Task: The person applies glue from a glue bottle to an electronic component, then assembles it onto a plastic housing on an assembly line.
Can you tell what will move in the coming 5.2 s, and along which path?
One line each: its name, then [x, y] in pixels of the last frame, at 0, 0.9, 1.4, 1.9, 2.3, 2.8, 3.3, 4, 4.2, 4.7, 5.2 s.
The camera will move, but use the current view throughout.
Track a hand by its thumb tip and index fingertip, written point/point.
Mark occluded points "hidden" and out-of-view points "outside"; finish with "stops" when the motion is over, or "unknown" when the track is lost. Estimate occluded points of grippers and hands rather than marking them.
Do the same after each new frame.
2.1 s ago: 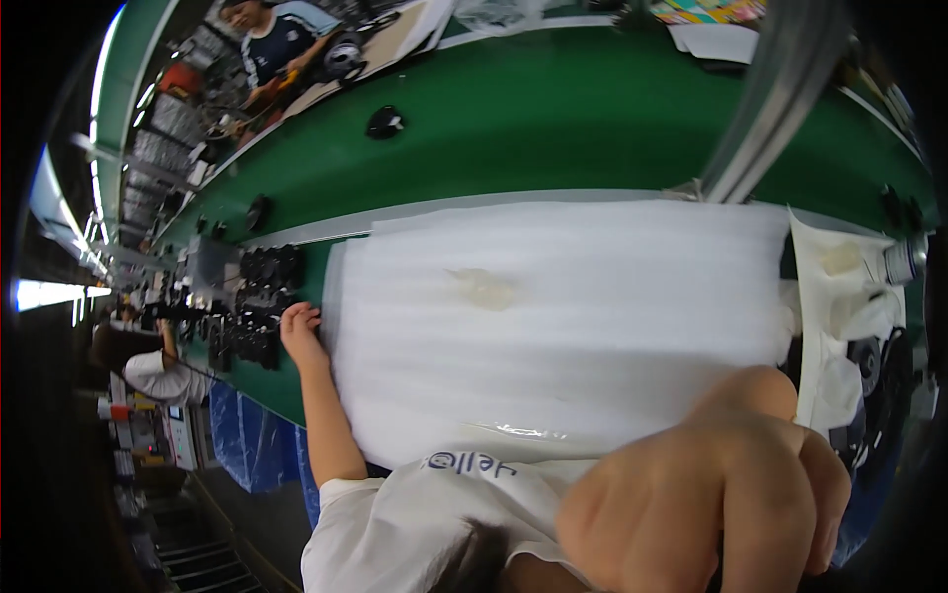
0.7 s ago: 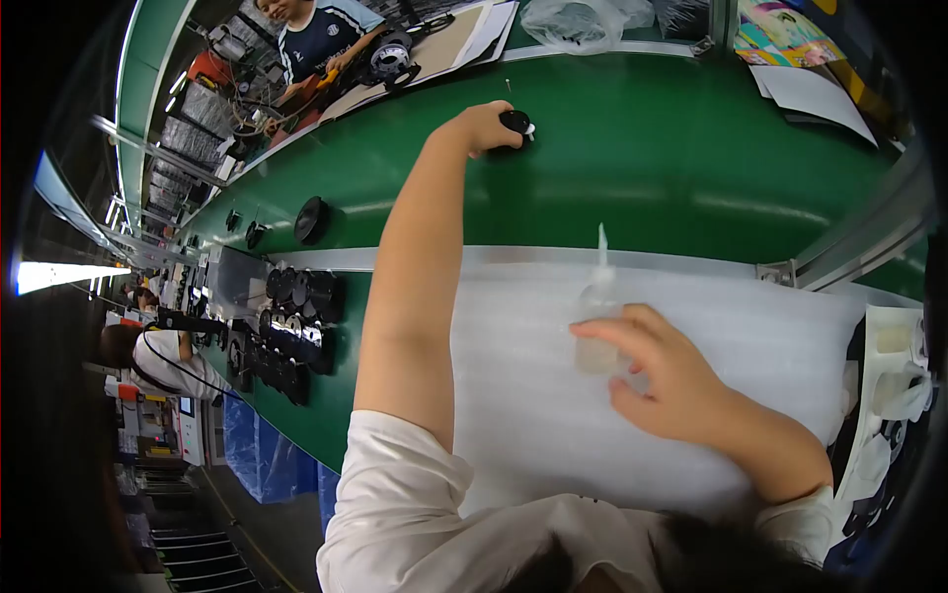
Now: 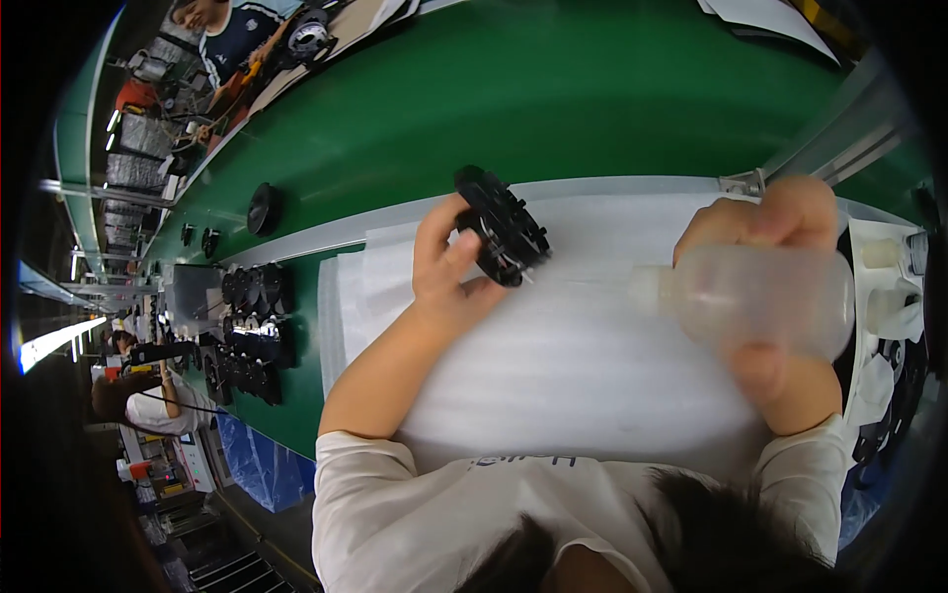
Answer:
translucent glue bottle: [748, 299] [723, 365] [714, 395] [709, 410] [698, 418] [702, 418] [692, 415] [727, 276] [680, 198] [679, 172] [677, 183]
black geared motor assembly with wire: [501, 227] [565, 281] [557, 278] [553, 279] [545, 271] [548, 280] [539, 272] [466, 173] [512, 111] [507, 93] [507, 93]
black geared motor assembly with wire: [210, 242] [210, 242] [210, 242] [210, 242] [210, 242] [210, 242] [210, 242] [210, 242] [210, 242] [210, 242] [288, 197]
left hand: [526, 252]/[476, 227] [550, 309]/[545, 253] [548, 297]/[556, 273] [567, 321]/[528, 261] [565, 316]/[499, 234] [577, 341]/[522, 245] [524, 274]/[560, 243] [517, 188]/[492, 169] [563, 111]/[518, 114] [475, 166]/[442, 127] [280, 184]/[257, 183]
right hand: [727, 418]/[755, 222] [661, 419]/[711, 301] [662, 438]/[704, 354] [655, 458]/[698, 382] [650, 468]/[695, 395] [656, 463]/[695, 399] [648, 450]/[681, 397] [752, 305]/[711, 228] [707, 159]/[649, 178] [696, 157]/[642, 146] [680, 168]/[644, 164]

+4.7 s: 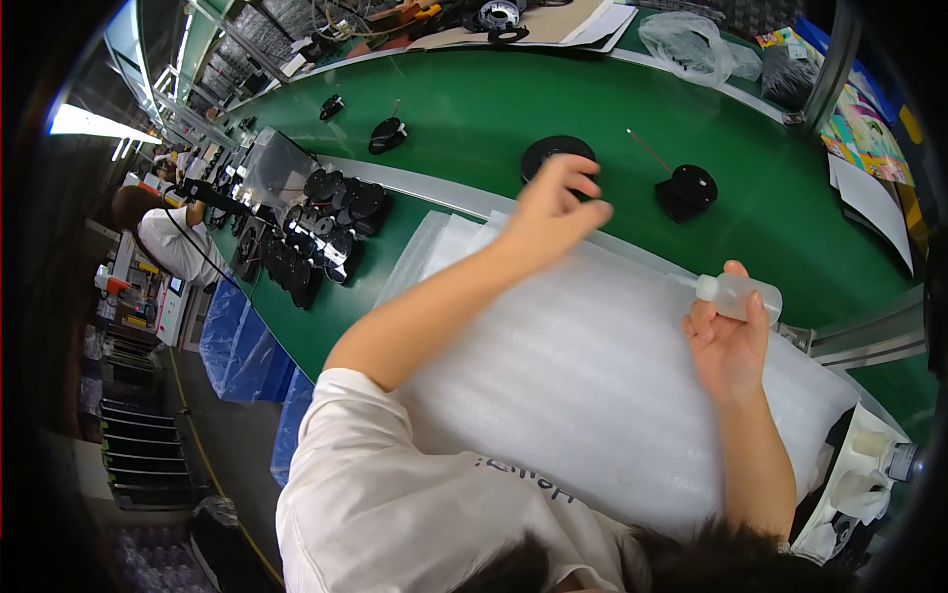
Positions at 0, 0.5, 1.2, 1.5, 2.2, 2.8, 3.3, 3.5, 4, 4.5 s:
translucent glue bottle: [739, 298] [732, 304] [736, 305] [731, 308] [735, 446] [727, 429] [721, 434] [715, 442] [702, 453] [696, 452]
black geared motor assembly with wire: [388, 136] [407, 142] [473, 131] [504, 126] [631, 292] [650, 325] [648, 329] [646, 323] [634, 307] [627, 307]
left hand: [603, 214]/[591, 168] [406, 126]/[384, 112] [484, 139]/[470, 121] [521, 145]/[497, 112] [601, 305]/[619, 276] [617, 353]/[628, 375] [612, 324]/[633, 373] [615, 335]/[631, 373] [606, 334]/[621, 323] [609, 348]/[610, 265]
right hand: [761, 292]/[727, 266] [745, 295]/[720, 279] [750, 298]/[726, 279] [748, 306]/[719, 282] [673, 488]/[741, 409] [671, 451]/[732, 388] [661, 455]/[722, 396] [659, 456]/[716, 408] [649, 466]/[704, 422] [647, 462]/[696, 433]

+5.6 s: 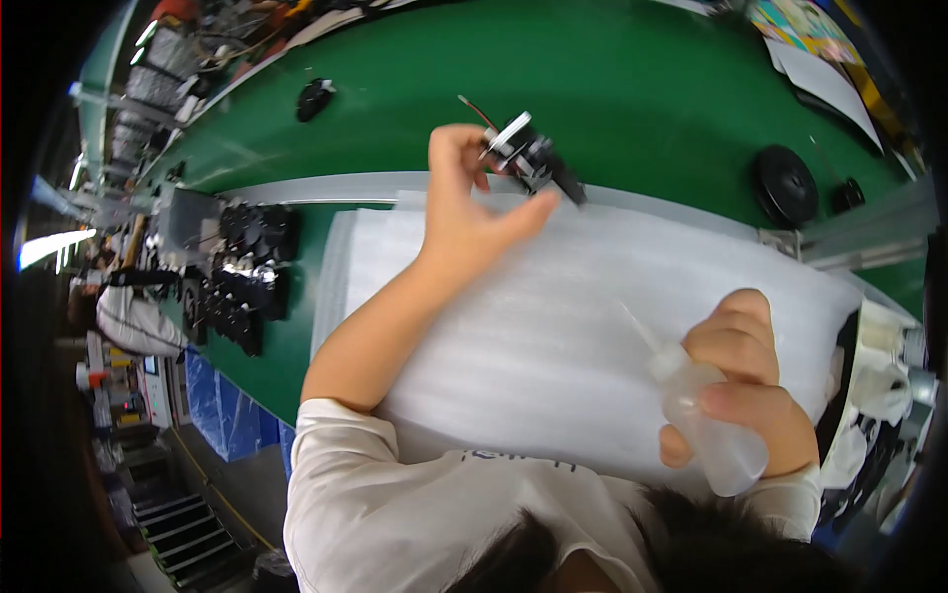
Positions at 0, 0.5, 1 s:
translucent glue bottle: [708, 420] [709, 231] [707, 219]
black geared motor assembly with wire: [530, 159] [490, 113] [490, 113]
left hand: [550, 200]/[489, 141] [484, 131]/[448, 99] [345, 78]/[313, 81]
right hand: [653, 424]/[699, 395] [716, 219]/[684, 206] [718, 197]/[683, 195]

